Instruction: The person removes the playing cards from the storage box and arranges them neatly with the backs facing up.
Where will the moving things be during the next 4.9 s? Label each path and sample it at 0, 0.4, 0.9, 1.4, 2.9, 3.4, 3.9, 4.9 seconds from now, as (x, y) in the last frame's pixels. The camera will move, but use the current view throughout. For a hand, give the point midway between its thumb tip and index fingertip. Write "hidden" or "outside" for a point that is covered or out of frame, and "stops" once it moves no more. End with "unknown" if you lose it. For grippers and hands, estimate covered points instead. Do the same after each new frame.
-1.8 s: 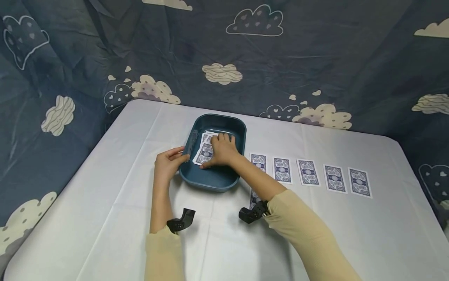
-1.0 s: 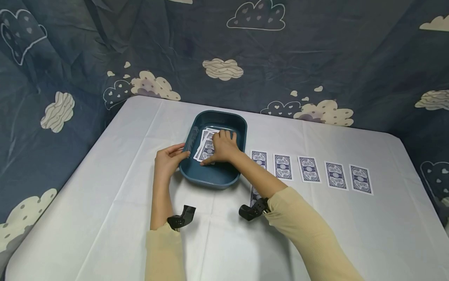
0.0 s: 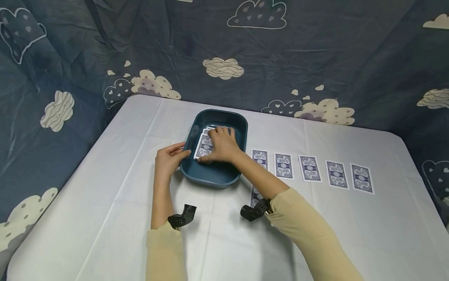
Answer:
blue-backed playing card: (206, 146) (223, 138) (318, 194) (322, 209) (318, 207) stops
blue-backed playing card: hidden (206, 151) (206, 151) (206, 151) (205, 151) (203, 153) (201, 148) (205, 168)
right hand: (210, 147) (228, 140) (316, 192) (319, 206) (213, 152) (211, 153) (209, 144) (213, 166)

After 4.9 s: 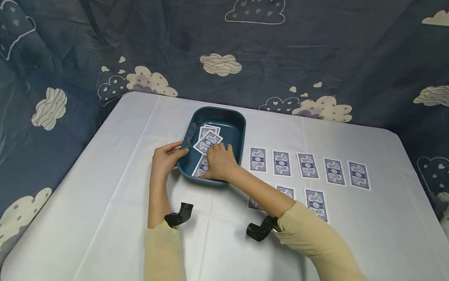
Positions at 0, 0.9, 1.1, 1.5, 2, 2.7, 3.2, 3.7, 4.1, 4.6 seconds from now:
blue-backed playing card: (203, 166) (200, 167) (201, 165) (211, 147) (315, 170) (344, 207) stops
right hand: (211, 164) (206, 166) (207, 164) (217, 149) (317, 170) (338, 200) (276, 158) (214, 144) stops

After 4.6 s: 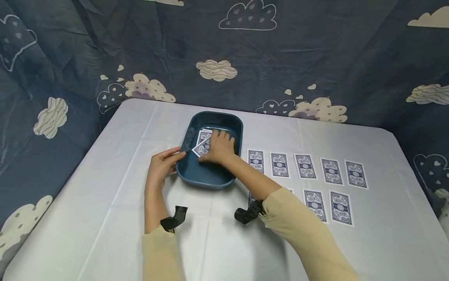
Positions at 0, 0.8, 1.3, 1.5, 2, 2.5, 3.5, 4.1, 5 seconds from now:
blue-backed playing card: (205, 147) (308, 155) (372, 215) stops
blue-backed playing card: (204, 137) (204, 137) (204, 137) (204, 137) (204, 137) (204, 137) (205, 141) (204, 142) (206, 124)
right hand: (213, 146) (315, 156) (378, 213) (375, 216) (376, 218) (340, 173) (212, 139) (211, 143) (213, 126)

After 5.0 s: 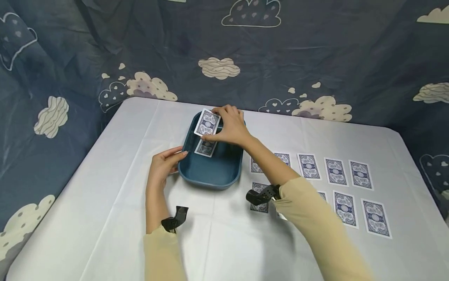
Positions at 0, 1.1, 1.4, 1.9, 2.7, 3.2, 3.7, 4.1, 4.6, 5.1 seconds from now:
blue-backed playing card: (208, 124) (396, 175) (392, 180) stops
blue-backed playing card: (206, 145) (206, 145) (206, 145) (206, 145) (206, 145) (206, 145) (207, 148) (205, 151) (198, 166) (207, 168)
right hand: (215, 125) (397, 176) (393, 181) (391, 180) (299, 124) (214, 144) (213, 147) (211, 150) (203, 164) (213, 166)

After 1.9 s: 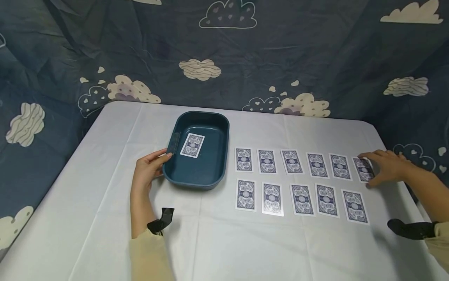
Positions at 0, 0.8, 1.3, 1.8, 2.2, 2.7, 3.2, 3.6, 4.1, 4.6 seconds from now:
blue-backed playing card: (192, 145) (192, 145) (192, 145) (192, 148) (190, 152) (184, 167) (192, 169) (243, 142) (363, 179) (383, 207)
right hand: (366, 170) (279, 122) (199, 144) (198, 148) (196, 151) (188, 165) (198, 167) (249, 144) (363, 180) (383, 210)

